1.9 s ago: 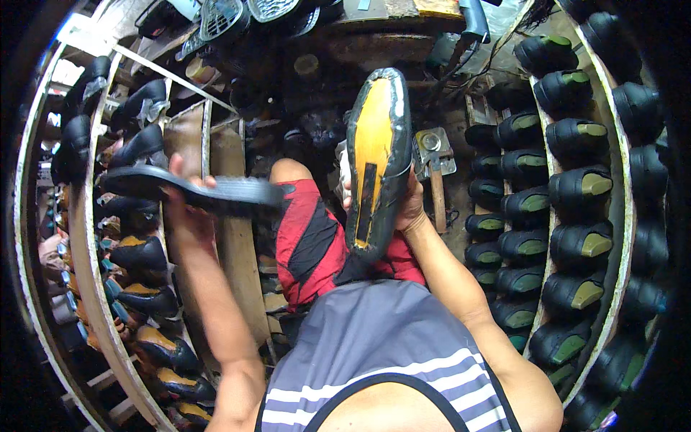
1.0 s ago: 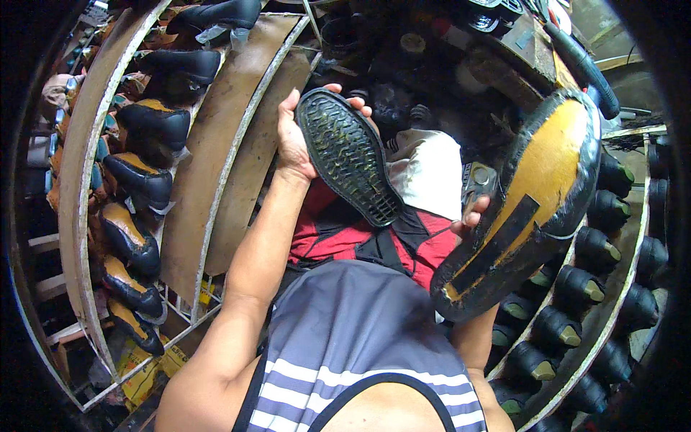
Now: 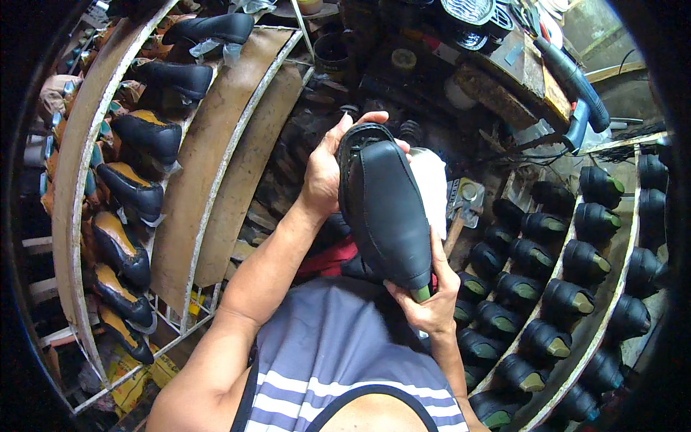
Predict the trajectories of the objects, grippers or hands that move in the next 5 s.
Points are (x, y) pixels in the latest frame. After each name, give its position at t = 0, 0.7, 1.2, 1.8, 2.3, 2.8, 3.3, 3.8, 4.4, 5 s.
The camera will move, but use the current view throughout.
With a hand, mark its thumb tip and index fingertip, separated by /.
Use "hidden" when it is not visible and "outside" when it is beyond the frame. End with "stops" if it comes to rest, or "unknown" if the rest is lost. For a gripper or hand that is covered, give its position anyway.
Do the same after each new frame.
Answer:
black leather shoe on green last: (391, 214) (388, 213) (388, 213) (390, 213) (389, 213) (364, 214) (362, 223) (389, 200) (397, 206) (426, 164)
black rubber sole: (350, 178) (350, 192) (348, 197) (352, 196) (351, 197) (389, 169) (390, 180) hidden hidden (415, 286)
left hand: (338, 116)/(382, 115) (343, 118)/(391, 120) (344, 120)/(393, 124) (345, 126)/(396, 127) (345, 127)/(395, 121) (288, 121)/(340, 90) (284, 127)/(332, 97) (368, 169)/(372, 85) (403, 154)/(384, 90) (367, 247)/(372, 179)
right hand: (393, 282)/(432, 223) (390, 281)/(430, 223) (390, 282)/(431, 221) (390, 284)/(431, 224) (389, 282)/(431, 223) (381, 299)/(420, 225) (378, 308)/(419, 231) (392, 281)/(420, 207) (415, 262)/(420, 200) (552, 172)/(459, 161)

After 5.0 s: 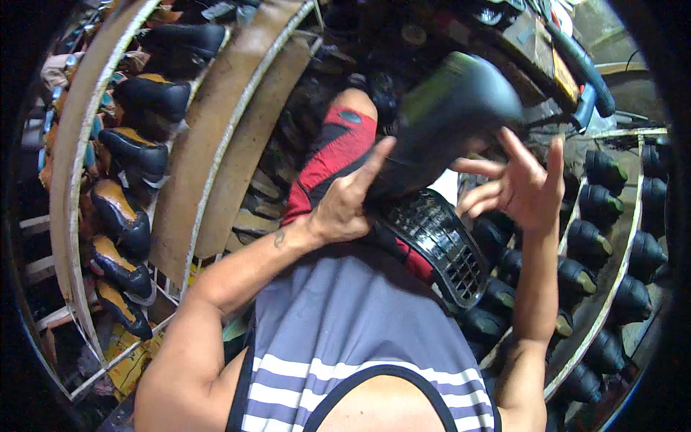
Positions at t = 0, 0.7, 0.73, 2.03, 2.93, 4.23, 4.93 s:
black leather shoe on green last: (443, 124) (407, 117) (409, 114) (411, 108) (377, 158) (380, 171) (384, 174)
black rubber sole: (430, 246) (401, 169) (400, 165) (404, 141) (403, 169) (402, 180) (404, 182)
left hand: (379, 207)/(390, 134) (379, 141)/(385, 132) (382, 140)/(388, 130) (402, 128)/(391, 114) (388, 113)/(390, 96) (402, 125)/(394, 117) (401, 126)/(394, 123)
right hand: (564, 138)/(476, 121) (419, 167)/(430, 129) (417, 167)/(428, 129) (404, 137)/(429, 124) (427, 131)/(419, 102) (419, 114)/(402, 114) (428, 142)/(416, 134)

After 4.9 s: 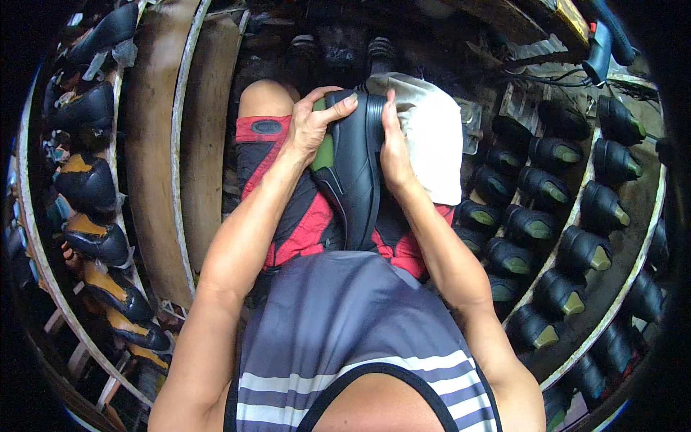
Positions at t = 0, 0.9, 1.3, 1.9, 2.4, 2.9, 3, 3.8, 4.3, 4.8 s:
black leather shoe on green last: (348, 164) (350, 164) (346, 166) (345, 167) (343, 141) (349, 139) (348, 138) (347, 155) (353, 189) (357, 153)
black rubber sole: (375, 167) (380, 167) (373, 168) (375, 169) (378, 131) (376, 134) (376, 136) (377, 166) (371, 216) (362, 179)
left hand: (355, 101)/(348, 93) (361, 104)/(347, 91) (352, 116)/(341, 92) (362, 111)/(340, 92) (341, 145)/(344, 126) (351, 135)/(339, 125) (351, 136)/(339, 125) (338, 194)/(328, 131) (289, 219)/(328, 136) (310, 171)/(319, 116)
right hand: (393, 116)/(379, 100) (382, 188)/(386, 168) (399, 116)/(372, 101) (398, 169)/(381, 153) (401, 111)/(375, 102) (416, 115)/(382, 125) (412, 111)/(384, 125) (473, 88)/(422, 54) (547, 120)/(460, 139) (508, 105)/(456, 128)

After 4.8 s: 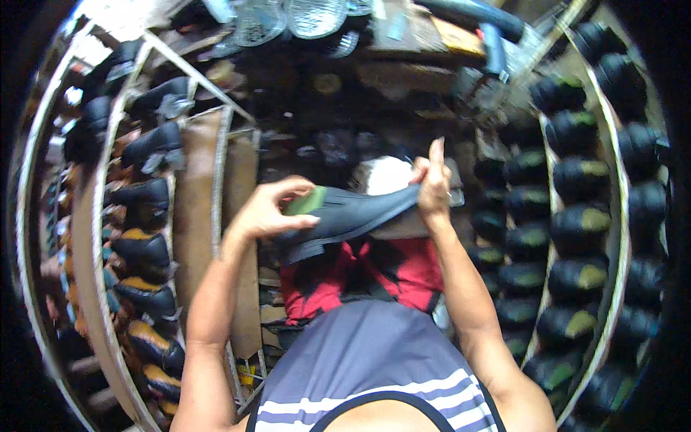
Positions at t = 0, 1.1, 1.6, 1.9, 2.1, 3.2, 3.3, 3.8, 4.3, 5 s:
black rubber sole: (351, 234) (338, 198) (339, 201) (337, 205) (340, 205) (333, 194) (334, 196) (337, 200) (343, 210) (339, 209)
wooden-handled hammer: hidden (451, 195) (538, 197) (351, 222) (432, 210) (368, 259) (398, 245) (419, 238) (445, 233) (469, 204)
left hand: (313, 234)/(315, 198) (311, 238)/(299, 183) (318, 239)/(301, 189) (320, 243)/(304, 192) (322, 243)/(301, 194) (312, 232)/(298, 182) (312, 233)/(300, 185) (308, 242)/(296, 188) (307, 250)/(296, 197) (305, 256)/(289, 203)
right hand: (438, 143)/(413, 180) (443, 204)/(451, 202) (544, 238)/(491, 206) (351, 240)/(370, 261) (412, 281)/(381, 271) (380, 283)/(389, 290) (382, 292)/(387, 292) (427, 269)/(426, 281) (458, 243)/(447, 266) (475, 215)/(456, 240)

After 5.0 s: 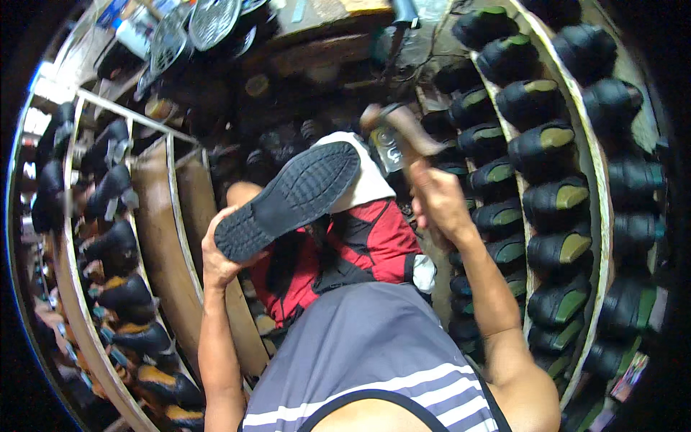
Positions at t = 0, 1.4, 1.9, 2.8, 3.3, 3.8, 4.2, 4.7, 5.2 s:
black leather shoe on green last: (292, 207) (291, 217) (293, 221) (279, 223) (290, 196) (294, 196) (290, 196) (294, 209) (304, 211)
black rubber sole: (287, 200) (287, 207) (286, 208) (274, 214) (315, 208) (318, 207) (317, 203) (316, 198) (323, 200)
wooden-handled hammer: (412, 157) (327, 185) (324, 231) (395, 196) (559, 209) (383, 172) (403, 161) hidden hidden
left hand: (268, 255)/(239, 208) (275, 247)/(248, 211) (274, 247)/(245, 209) (255, 262)/(224, 214) (322, 206)/(305, 154) (315, 210)/(291, 170) (309, 219)/(293, 167) (286, 216)/(273, 189) (294, 197)/(288, 195)
right hand: (421, 165)/(412, 197) (334, 219)/(349, 228) (352, 250)/(357, 251) (410, 200)/(405, 232) (618, 229)/(545, 157) (400, 193)/(412, 214) (400, 175)/(409, 173) (307, 168)/(290, 169) (327, 166)/(315, 186)

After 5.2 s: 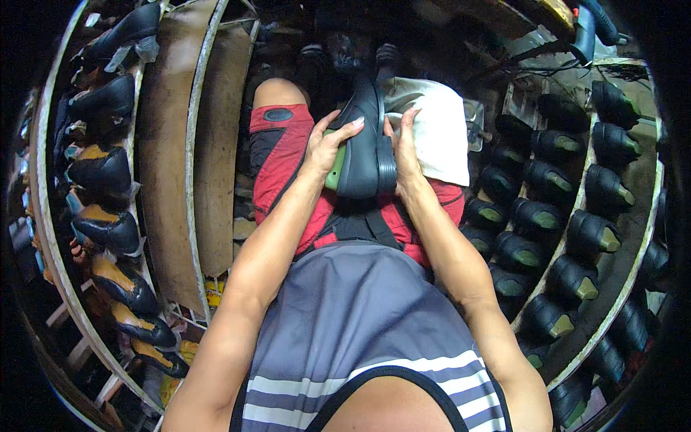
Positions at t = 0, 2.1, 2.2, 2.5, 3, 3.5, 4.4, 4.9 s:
black leather shoe on green last: (356, 140) (363, 161) (364, 160) (364, 169) (366, 164) (417, 162) outside outside
black rubber sole: (383, 140) (315, 179) (315, 178) (321, 179) (324, 179) (368, 168) outside outside
left hand: (359, 124)/(344, 113) outside/(366, 23) outside/(369, 13) outside/(353, 48) (297, 5)/(362, 18) (332, 67)/(373, 63) (357, 107)/(351, 79) (358, 102)/(348, 77)
right hand: (413, 111)/(376, 117) (385, 246)/(384, 158) (396, 241)/(377, 161) (416, 227)/(361, 179) (408, 222)/(370, 173) (445, 305)/(486, 195) outside outside

